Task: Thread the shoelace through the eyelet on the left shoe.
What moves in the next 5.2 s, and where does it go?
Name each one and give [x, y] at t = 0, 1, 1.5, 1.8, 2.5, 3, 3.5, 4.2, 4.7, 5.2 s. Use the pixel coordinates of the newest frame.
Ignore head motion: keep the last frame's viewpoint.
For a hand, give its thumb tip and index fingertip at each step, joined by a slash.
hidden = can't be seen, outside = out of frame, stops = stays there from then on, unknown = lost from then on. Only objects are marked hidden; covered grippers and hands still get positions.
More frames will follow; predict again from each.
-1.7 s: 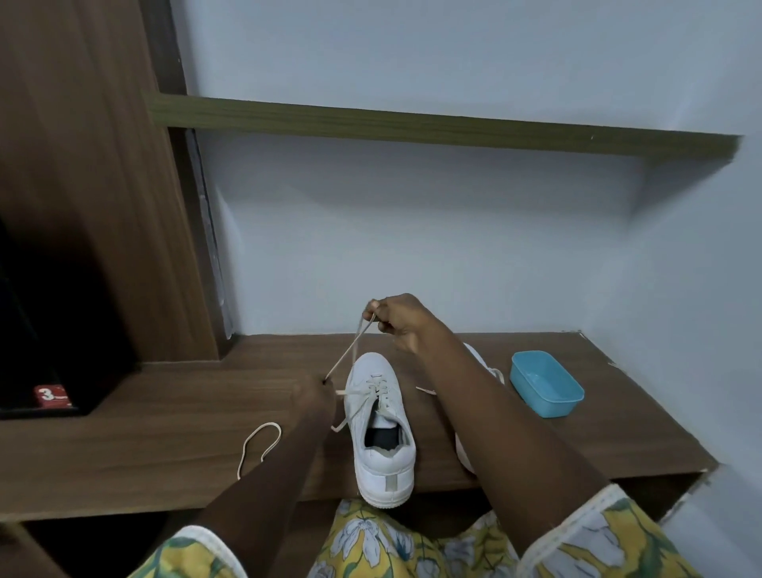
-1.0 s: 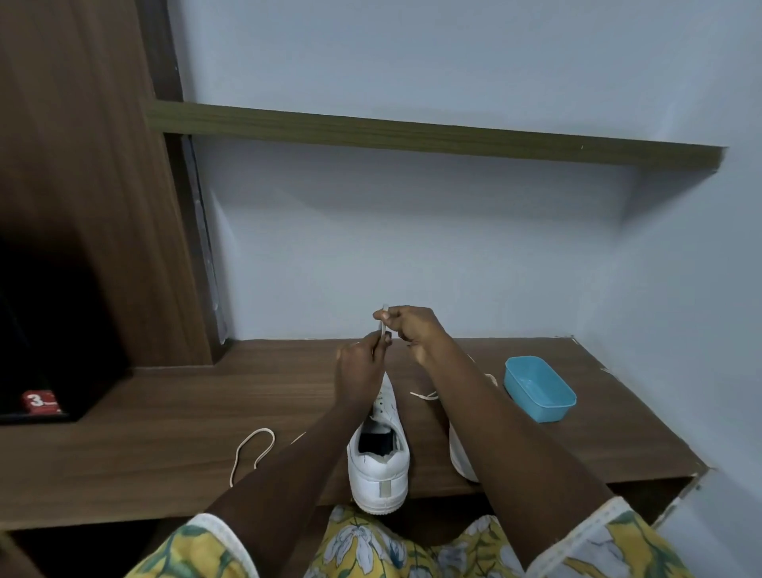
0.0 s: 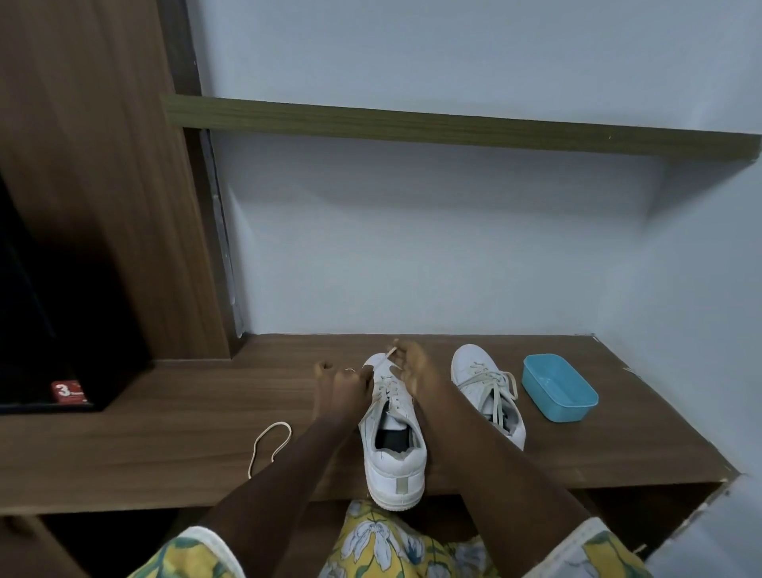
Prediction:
cream shoelace: [383, 381] [382, 390] [374, 396] [362, 403] [331, 427] [333, 427] [330, 427] [400, 397] [410, 394] [392, 394]
left hand: [362, 396]/[360, 403] [397, 341]/[408, 353] [375, 366]/[379, 376] [381, 378]/[383, 386] [390, 397]/[388, 407] [390, 400]/[389, 406] [394, 407]/[394, 401] [387, 388]/[387, 380] [365, 385]/[372, 386] [365, 388]/[380, 381]
right hand: [391, 347]/[390, 346] [380, 333]/[385, 320] [394, 401]/[394, 377] [397, 406]/[401, 395] [413, 407]/[408, 412] [417, 403]/[413, 410] [410, 398]/[406, 404] [415, 395]/[408, 397] [480, 378]/[482, 372] [405, 398]/[402, 397]

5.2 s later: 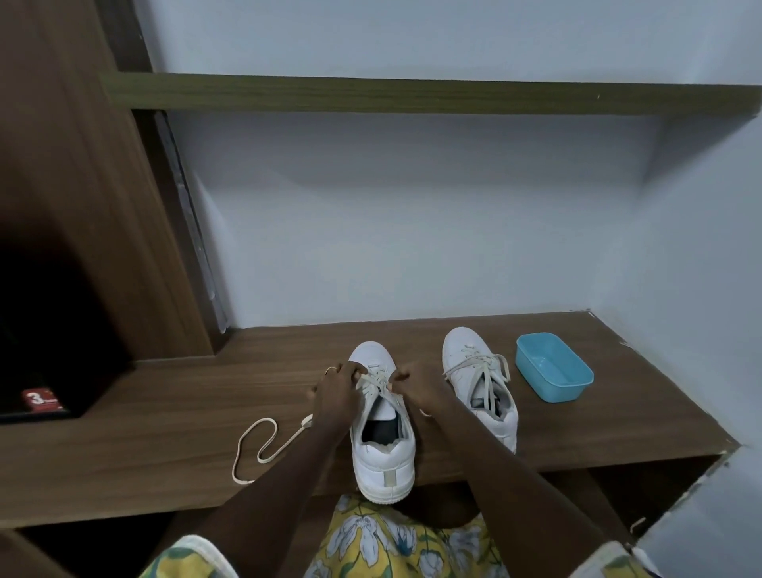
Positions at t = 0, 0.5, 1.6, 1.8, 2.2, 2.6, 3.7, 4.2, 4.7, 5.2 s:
cream shoelace: [377, 384] [387, 385] [384, 386] [384, 387] [380, 386] [382, 386] [386, 392] [383, 383] [367, 383] [341, 355]
left hand: [350, 379]/[365, 371] [333, 390]/[343, 376] [331, 390]/[344, 378] [336, 384]/[346, 375] [350, 375]/[359, 359] [357, 382]/[360, 365] [336, 388]/[339, 384] [351, 391]/[343, 398] [363, 382]/[365, 389] [348, 334]/[356, 351]
right hand: [391, 387]/[389, 386] [453, 382]/[448, 395] [427, 379]/[428, 389] [450, 376]/[450, 373] [405, 387]/[401, 399] [419, 393]/[408, 396] [440, 403]/[438, 400] [414, 361]/[408, 368] [395, 383]/[380, 385] [356, 345]/[353, 361]

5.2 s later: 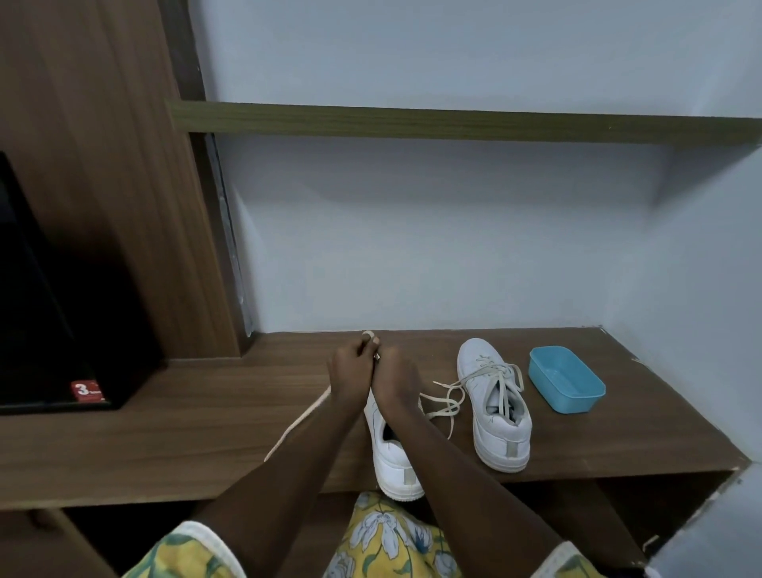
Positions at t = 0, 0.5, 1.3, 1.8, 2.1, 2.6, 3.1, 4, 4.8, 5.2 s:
cream shoelace: [367, 358] [379, 352] [364, 374] [364, 376] [359, 378] [383, 386] [385, 389] [398, 389] [411, 397] [411, 397]
left hand: [374, 338]/[381, 355] [367, 309]/[374, 306] [368, 304]/[374, 303] [365, 324]/[370, 325] [362, 328]/[371, 328] [365, 359]/[369, 353] [360, 381]/[374, 371] [376, 392]/[390, 394] [400, 388]/[403, 389] [404, 393]/[408, 396]
right hand: [381, 349]/[377, 364] [375, 397]/[377, 396] [367, 394]/[366, 400] [369, 361]/[358, 375] [362, 391]/[354, 389] [413, 399]/[416, 392] [417, 398]/[407, 393] [428, 404]/[428, 392] [422, 401]/[417, 392] [425, 402]/[417, 397]

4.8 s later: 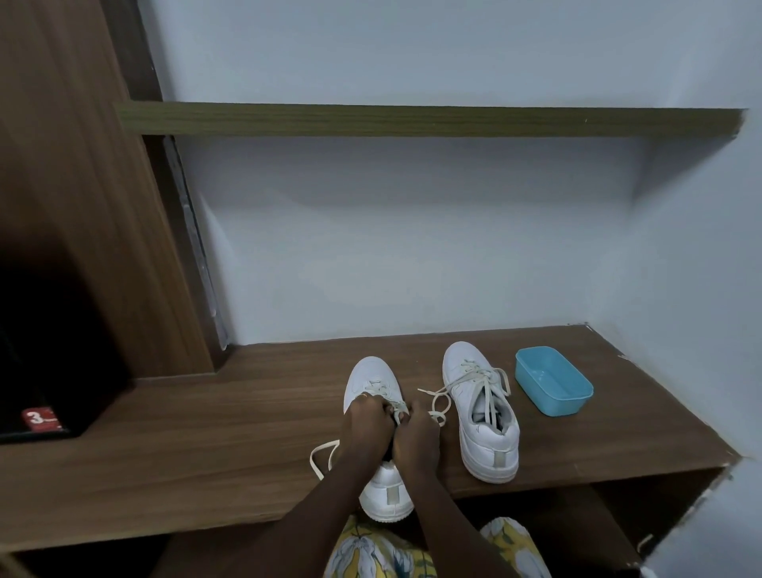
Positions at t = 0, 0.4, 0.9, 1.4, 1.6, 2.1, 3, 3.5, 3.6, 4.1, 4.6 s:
cream shoelace: [393, 409] [394, 409] [395, 406] [404, 405] [415, 407] [422, 411] [425, 408] [401, 409] [403, 412] [415, 418] [408, 423]
left hand: [382, 400]/[385, 401] [386, 405]/[390, 408] [383, 413]/[384, 398] [382, 411]/[389, 402] [382, 409]/[387, 399] [383, 408]/[387, 399] [382, 407]/[387, 393] [379, 405]/[387, 394] [378, 406]/[385, 396] [361, 408]/[362, 406] [372, 407]/[373, 410]
right hand: [405, 413]/[400, 404] [407, 414]/[399, 409] [406, 410]/[406, 418] [424, 404]/[414, 396] [456, 388]/[445, 378] [478, 366]/[464, 362] [500, 372]/[505, 378] [414, 409]/[400, 407] [419, 409]/[411, 416] [451, 389]/[449, 403] [416, 409]/[411, 417]

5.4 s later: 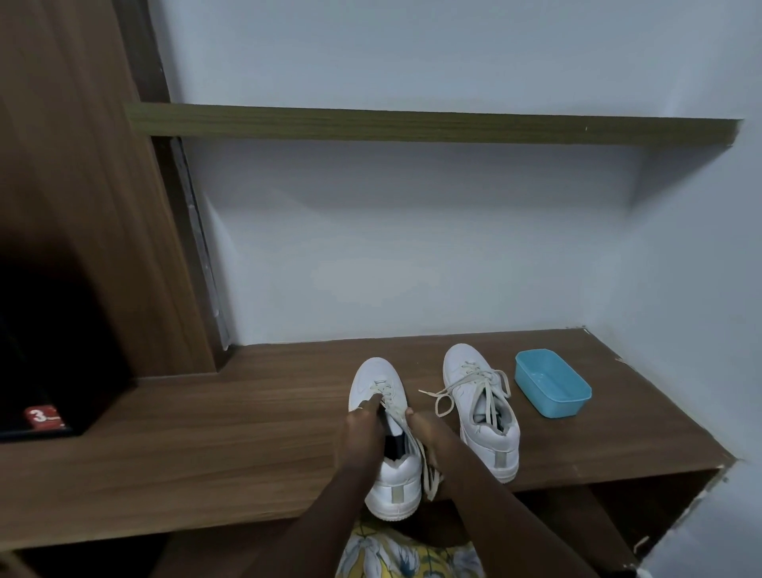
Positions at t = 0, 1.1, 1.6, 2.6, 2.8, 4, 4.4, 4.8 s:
cream shoelace: [416, 447] [431, 425] [442, 419] [435, 413] [443, 415] [438, 408] [440, 431] [426, 440]
left hand: [368, 410]/[378, 387] [415, 382]/[428, 385] [439, 391]/[440, 388] [419, 392]/[429, 398] [433, 376]/[438, 374] [436, 397]/[430, 406] [402, 416]/[380, 388] [375, 402]/[373, 410]
right hand: [402, 412]/[401, 422] [426, 333]/[431, 336] [439, 318]/[440, 318] [435, 326]/[437, 321] [428, 333]/[428, 336] [449, 313]/[452, 306] [451, 310]/[446, 292] [411, 381]/[398, 379]

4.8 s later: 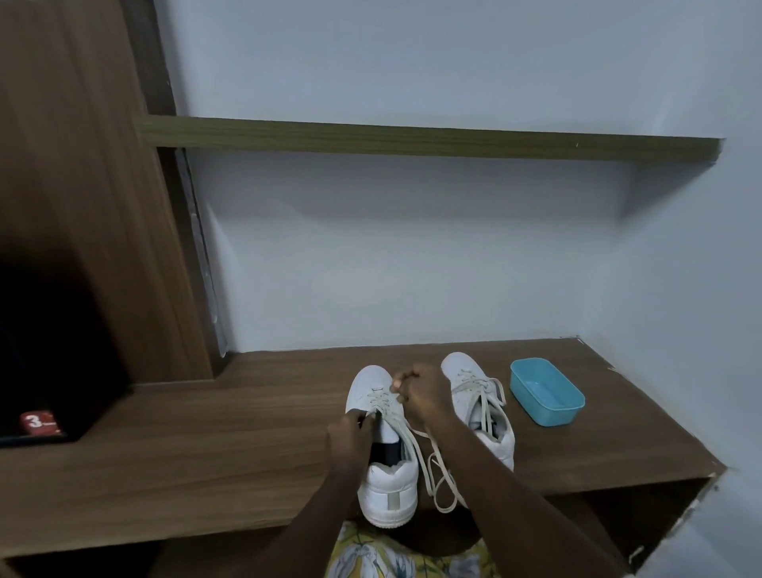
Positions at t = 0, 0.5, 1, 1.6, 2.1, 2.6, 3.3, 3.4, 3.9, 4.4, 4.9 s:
cream shoelace: [423, 447] [375, 417] [369, 417] [358, 415] [374, 411] [334, 422] [349, 420] [350, 421] [327, 420] [346, 420] [340, 418]
left hand: [372, 409]/[370, 417] [361, 416]/[368, 422] [357, 412]/[369, 433] [322, 424]/[337, 420] [361, 425]/[360, 431] [269, 439]/[263, 449] [352, 412]/[358, 413] [344, 413]/[348, 412] [251, 442]/[250, 456] [357, 412]/[364, 420] [326, 417]/[325, 413]
right hand: [408, 388]/[395, 387] [388, 407]/[377, 409] [381, 406]/[374, 407] [389, 406]/[374, 394] [392, 410]/[377, 397] [378, 468]/[388, 443] [380, 422]/[404, 406] [379, 423]/[405, 408] [378, 424]/[403, 410] [385, 424]/[403, 429] [383, 422]/[399, 438]

